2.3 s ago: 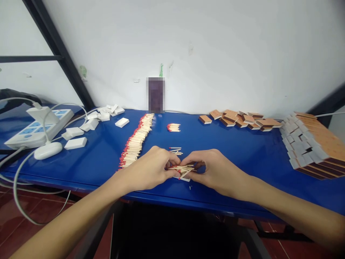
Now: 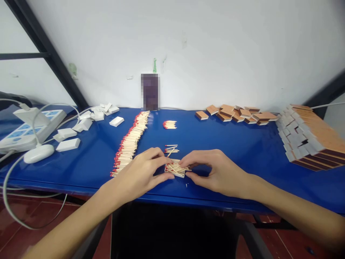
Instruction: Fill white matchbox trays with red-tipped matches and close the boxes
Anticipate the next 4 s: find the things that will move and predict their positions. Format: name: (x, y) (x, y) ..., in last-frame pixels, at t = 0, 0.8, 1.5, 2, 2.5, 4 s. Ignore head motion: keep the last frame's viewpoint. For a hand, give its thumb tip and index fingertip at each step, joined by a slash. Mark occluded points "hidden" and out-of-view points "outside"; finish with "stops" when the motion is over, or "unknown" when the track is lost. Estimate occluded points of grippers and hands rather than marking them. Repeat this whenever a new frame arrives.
white matchbox tray: (176, 172) (176, 172) (172, 178) (170, 177) (166, 179) (167, 180)
bunch of red-tipped matches: (176, 168) (177, 168) (173, 172) (172, 173) (168, 177) (169, 178)
left hand: (172, 175)/(176, 164) (171, 169)/(176, 172) (169, 171)/(176, 170) (168, 171)/(176, 173) (168, 182)/(177, 177) (169, 186)/(173, 177)
right hand: (188, 172)/(179, 169) (189, 169)/(181, 172) (183, 179)/(176, 180) (181, 176)/(176, 178) (176, 176)/(168, 165) (177, 178)/(174, 177)

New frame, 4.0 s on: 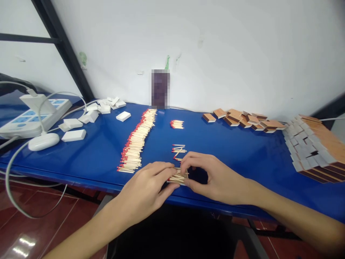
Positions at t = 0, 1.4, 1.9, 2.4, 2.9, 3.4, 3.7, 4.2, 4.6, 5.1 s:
few loose matches: (178, 160) (178, 160) (178, 160) (178, 160) (178, 160) (178, 160) (181, 161) (184, 164) (184, 163) (177, 171)
left hand: (177, 185)/(181, 176) (175, 184)/(181, 179) (175, 184)/(177, 181) (174, 184)/(179, 181) (175, 184)/(179, 176) (174, 184)/(178, 182) (174, 184)/(177, 182) (175, 185)/(176, 181) (174, 185)/(174, 173) (176, 185)/(180, 180)
right hand: (186, 178)/(183, 177) (188, 172)/(187, 176) (185, 177)/(186, 181) (185, 175)/(183, 179) (190, 162)/(191, 166) (195, 164)/(197, 169) (191, 162)/(192, 164) (190, 165)/(193, 168) (191, 166)/(196, 169) (185, 178)/(189, 180)

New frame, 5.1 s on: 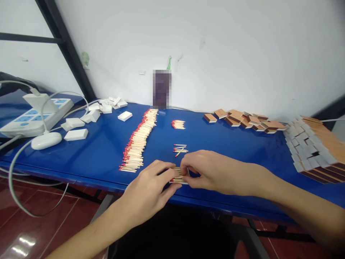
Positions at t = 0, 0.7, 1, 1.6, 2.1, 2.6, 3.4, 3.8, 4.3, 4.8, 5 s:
few loose matches: (180, 151) (180, 151) (180, 151) (179, 152) (182, 158) (178, 172) hidden hidden hidden hidden hidden
pair of loose matches: (180, 145) (180, 145) (180, 145) (180, 145) (180, 145) (180, 145) (180, 145) (180, 148) (183, 158) (179, 170) hidden
left hand: (178, 184)/(182, 179) (177, 184)/(183, 176) (177, 184)/(180, 178) (175, 184)/(178, 177) (176, 184)/(179, 161) (177, 184)/(179, 178) (175, 182)/(182, 178) (175, 183)/(181, 174) (176, 184)/(180, 163) (175, 185)/(180, 171) (176, 184)/(180, 176)
right hand: (187, 178)/(191, 180) (191, 167)/(197, 172) (183, 170)/(190, 173) (182, 152)/(185, 154) (185, 161)/(190, 162) (180, 178)/(189, 181) (185, 157)/(185, 158) (184, 147)/(186, 151) (191, 159)/(196, 163) (184, 179)/(190, 182) (184, 178)/(190, 183)

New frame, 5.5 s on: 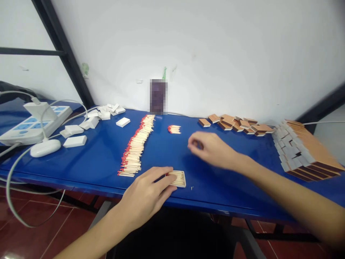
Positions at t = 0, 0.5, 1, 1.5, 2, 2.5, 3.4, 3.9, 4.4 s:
orange matchbox sleeve: (204, 122) (203, 129) (196, 181) (197, 178) (196, 178) (195, 180) (187, 181) (188, 180) (185, 176)
left hand: (173, 186)/(179, 180) (173, 184)/(175, 168) (172, 182)/(174, 175) (171, 183)/(179, 172) (159, 185)/(178, 173) (174, 186)/(177, 172) (168, 184)/(174, 184) (170, 187)/(177, 188) (169, 181)/(174, 184)
right hand: (192, 146)/(191, 147) (205, 133)/(202, 133) (204, 190)/(193, 176) (203, 184)/(193, 174) (199, 184)/(192, 173) (195, 186)/(189, 176) (188, 189)/(183, 184) (188, 187)/(185, 182) (184, 184)/(180, 178)

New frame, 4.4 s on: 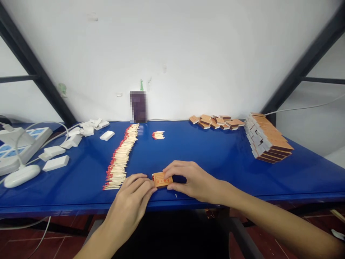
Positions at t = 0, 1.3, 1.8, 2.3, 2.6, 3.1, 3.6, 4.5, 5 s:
orange matchbox sleeve: (162, 179) (238, 135) stops
white matchbox tray: (107, 135) (107, 135) (107, 135) (107, 135) (112, 134) (136, 145) (165, 160) stops
orange matchbox sleeve: hidden hidden hidden hidden (215, 119) (189, 134) stops
right hand: (168, 187)/(164, 182) (236, 137)/(232, 134) (220, 127)/(215, 121) (216, 126)/(215, 125) (221, 122)/(216, 122) (196, 140)/(187, 141) (158, 141)/(154, 130) (163, 144)/(159, 140) (166, 144)/(164, 146)

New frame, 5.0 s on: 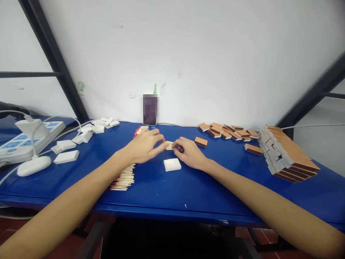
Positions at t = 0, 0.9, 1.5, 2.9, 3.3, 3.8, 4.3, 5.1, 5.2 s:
left hand: (168, 146)/(163, 147) (162, 151)/(161, 154) (159, 152)/(163, 152) (160, 152)/(165, 152) (160, 150)/(165, 152) (161, 150)/(165, 153) (158, 146)/(161, 147) (159, 150)/(162, 150) (160, 151)/(163, 151)

